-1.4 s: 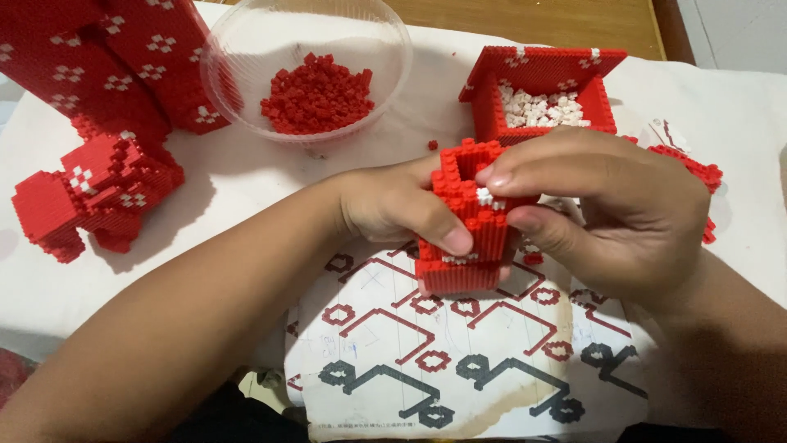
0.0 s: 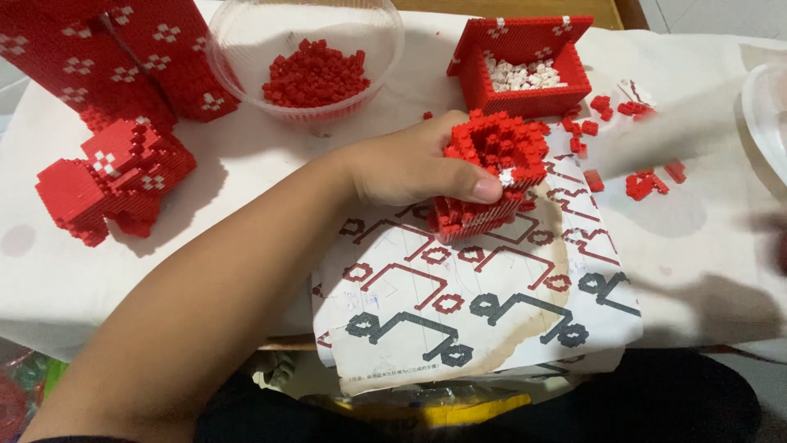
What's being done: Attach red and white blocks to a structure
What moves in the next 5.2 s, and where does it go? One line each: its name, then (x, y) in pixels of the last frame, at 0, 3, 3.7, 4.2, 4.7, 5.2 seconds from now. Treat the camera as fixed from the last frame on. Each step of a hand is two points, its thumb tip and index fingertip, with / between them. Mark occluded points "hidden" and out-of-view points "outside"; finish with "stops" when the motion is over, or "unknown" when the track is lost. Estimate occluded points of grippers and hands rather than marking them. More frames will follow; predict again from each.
hollow red block structure: (489, 172) (480, 177) (463, 174) (473, 173) stops
small white mallet: hidden (668, 71) (585, 196) stops
left hand: (501, 190)/(507, 179) (477, 166)/(530, 172) (469, 148)/(508, 171) (479, 184)/(515, 176) (476, 184)/(516, 173) (482, 180)/(522, 171)

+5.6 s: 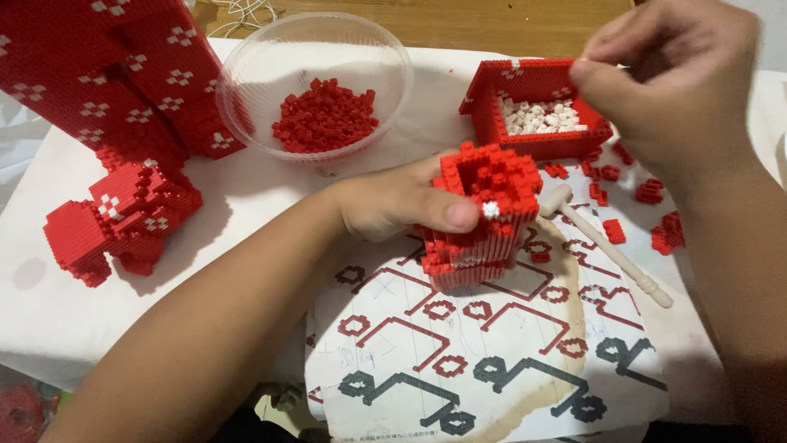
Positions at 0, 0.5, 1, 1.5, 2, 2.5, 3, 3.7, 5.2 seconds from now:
hollow red block structure: (482, 214) (482, 232) (476, 244) (476, 246) (483, 244) (487, 248) (477, 235) (461, 230) (507, 160)
small white block: (517, 158) (524, 248) (531, 258) (520, 268) (524, 267) (527, 273) (518, 238) hidden (542, 162)
left hand: (473, 221)/(528, 194) (458, 303)/(476, 261) (458, 298)/(480, 261) (458, 323)/(448, 267) (461, 320)/(455, 270) (468, 320)/(458, 268) (453, 294)/(516, 270) (442, 267)/(509, 252) (493, 201)/(523, 142)
right hand: (574, 58)/(605, 66) (515, 260)/(534, 241) (535, 253)/(544, 251) (532, 266)/(534, 264) (529, 275)/(541, 265) (534, 281)/(545, 280) (509, 256)/(518, 192) (497, 242)/(504, 214) (570, 167)/(569, 63)

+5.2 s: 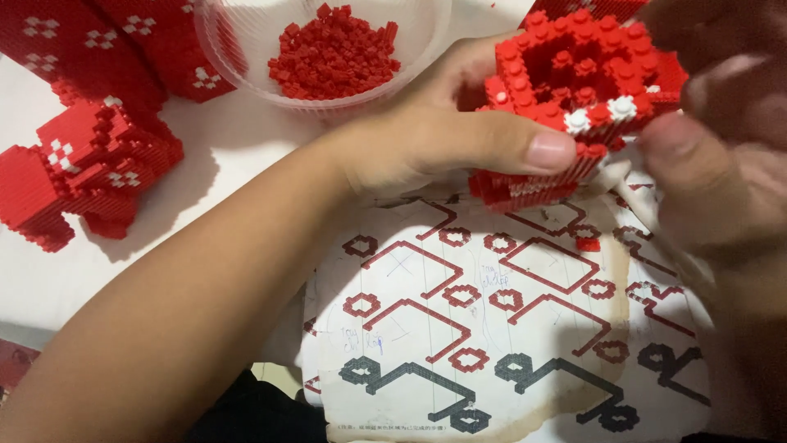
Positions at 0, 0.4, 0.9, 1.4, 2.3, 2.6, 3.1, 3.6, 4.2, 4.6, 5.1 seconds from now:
hollow red block structure: (572, 105) (539, 118) (508, 143) (484, 129) (502, 133) (503, 134) (498, 131) (504, 167) (505, 189) (510, 228) (601, 142)
small white block: (622, 108) (598, 119) (551, 142) (515, 150) (537, 166) (539, 165) (532, 158) (542, 212) (542, 235) (538, 281) (641, 213)
small red block: (588, 244) (588, 244) (588, 244) (588, 244) (606, 163) (608, 142) (641, 75) (597, 188) (547, 213) (531, 254) hidden
left hand: (555, 157)/(589, 84) (555, 110)/(600, 115) (515, 159)/(577, 129) (488, 178)/(480, 158) (499, 226)/(519, 159) (496, 234)/(522, 109) (497, 222)/(481, 177) (502, 263)/(481, 191) (491, 278)/(511, 202) (469, 298)/(536, 184) (555, 230)/(569, 64)
right hand: (664, 116)/outside (642, 140)/(604, 75) (620, 145)/(623, 150) (595, 257)/(585, 226) (610, 184)/(589, 152) (614, 145)/(588, 122) (662, 79)/(639, 31) (593, 193)/(593, 159) (570, 254)/(544, 209) (569, 296)/(536, 247) (693, 234)/(661, 169)

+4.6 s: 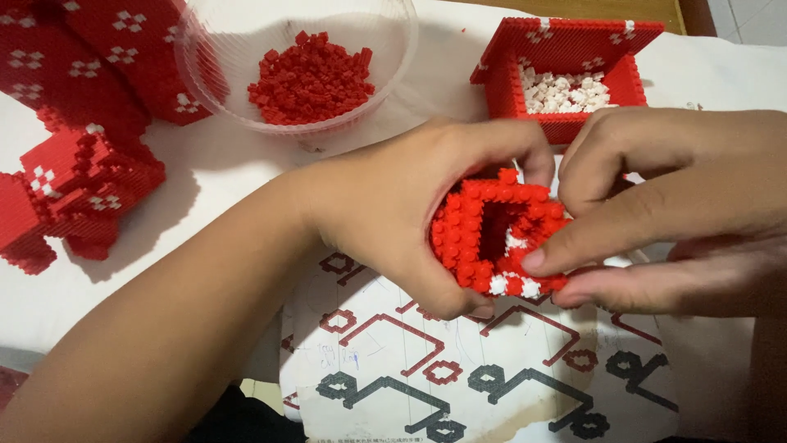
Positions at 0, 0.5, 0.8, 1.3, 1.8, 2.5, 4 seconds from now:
hollow red block structure: (502, 237) (584, 157) (653, 101) (538, 170) (557, 164) (554, 171) (539, 163)
small white block: (530, 288) (623, 222) (772, 98) (515, 246) (543, 244) (528, 247) (535, 245)
left hand: (465, 306)/(525, 196) (544, 240)/(552, 85) (569, 173)/(558, 41) (479, 63)/(506, 38) (531, 131)/(518, 49) (529, 124)/(525, 65) (541, 123)/(510, 67)
right hand: (560, 302)/(527, 255) (672, 241)/(640, 180) outside/(764, 46) (542, 264)/(563, 209) (557, 269)/(595, 208) (563, 282)/(581, 221) (542, 271)/(571, 215)

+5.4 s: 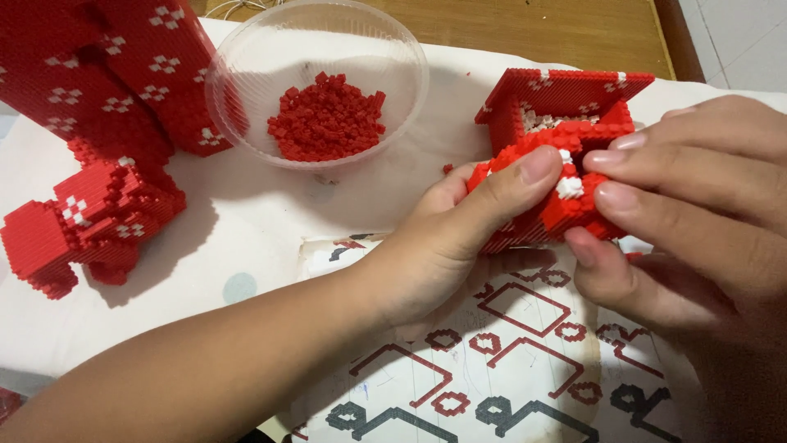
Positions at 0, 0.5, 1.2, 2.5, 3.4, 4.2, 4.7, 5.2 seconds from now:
hollow red block structure: (547, 187) (547, 183) (544, 179) (535, 186) (585, 196) (576, 195) (610, 234) (595, 224)
small white block: (569, 187) (581, 205) (580, 197) (575, 214) (593, 163) (596, 184) (599, 259) (579, 234)
left hand: (547, 158)/(591, 159) (551, 175)/(535, 152) (546, 168)/(532, 147) (555, 189)/(495, 148) (574, 184)/(582, 206) (577, 197)/(555, 195) (573, 235)/(562, 189) (560, 222)/(556, 168)
right hand: (580, 245)/(605, 193) (633, 220)/(620, 212) (616, 217)/(624, 202) (591, 233)/(696, 231) (589, 226)/(650, 144) (610, 241)/(630, 177) (534, 314)/(692, 166) (522, 279)/(601, 166)

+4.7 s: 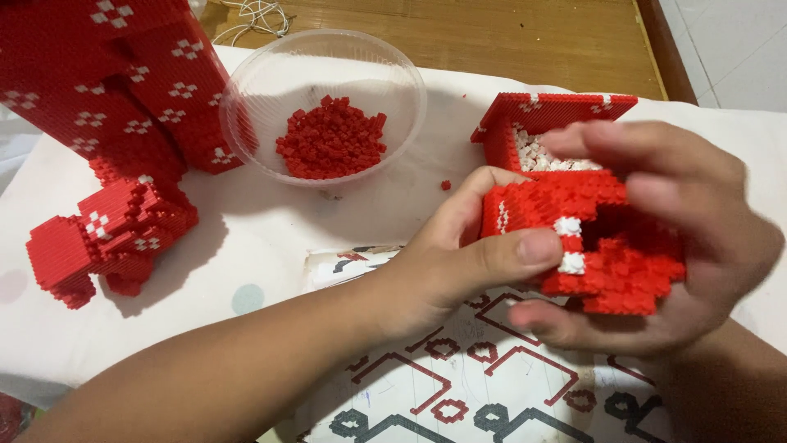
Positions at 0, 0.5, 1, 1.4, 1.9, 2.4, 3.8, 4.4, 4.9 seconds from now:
hollow red block structure: (580, 240) (571, 232) (565, 240) (556, 224) (548, 218) (535, 182) (527, 187) (527, 188) (487, 164)
small white block: (572, 263) (555, 241) (541, 222) (531, 209) (555, 176) (609, 182) (586, 189) (585, 194) (522, 145)
left hand: (545, 240)/(542, 201) (536, 230)/(538, 182) (538, 245)/(535, 167) (487, 159)/(510, 143) (511, 212)/(506, 134) (529, 232)/(510, 117) (548, 227)/(518, 151) (545, 241)/(518, 151) (534, 235)/(559, 149)
right hand: (516, 316)/(640, 178) (506, 284)/(573, 179) (542, 326)/(577, 165) (500, 266)/(591, 178) (531, 283)/(566, 148) (504, 233)/(589, 128) (538, 210)/(551, 142) (515, 206)/(537, 154) (509, 278)/(548, 140)

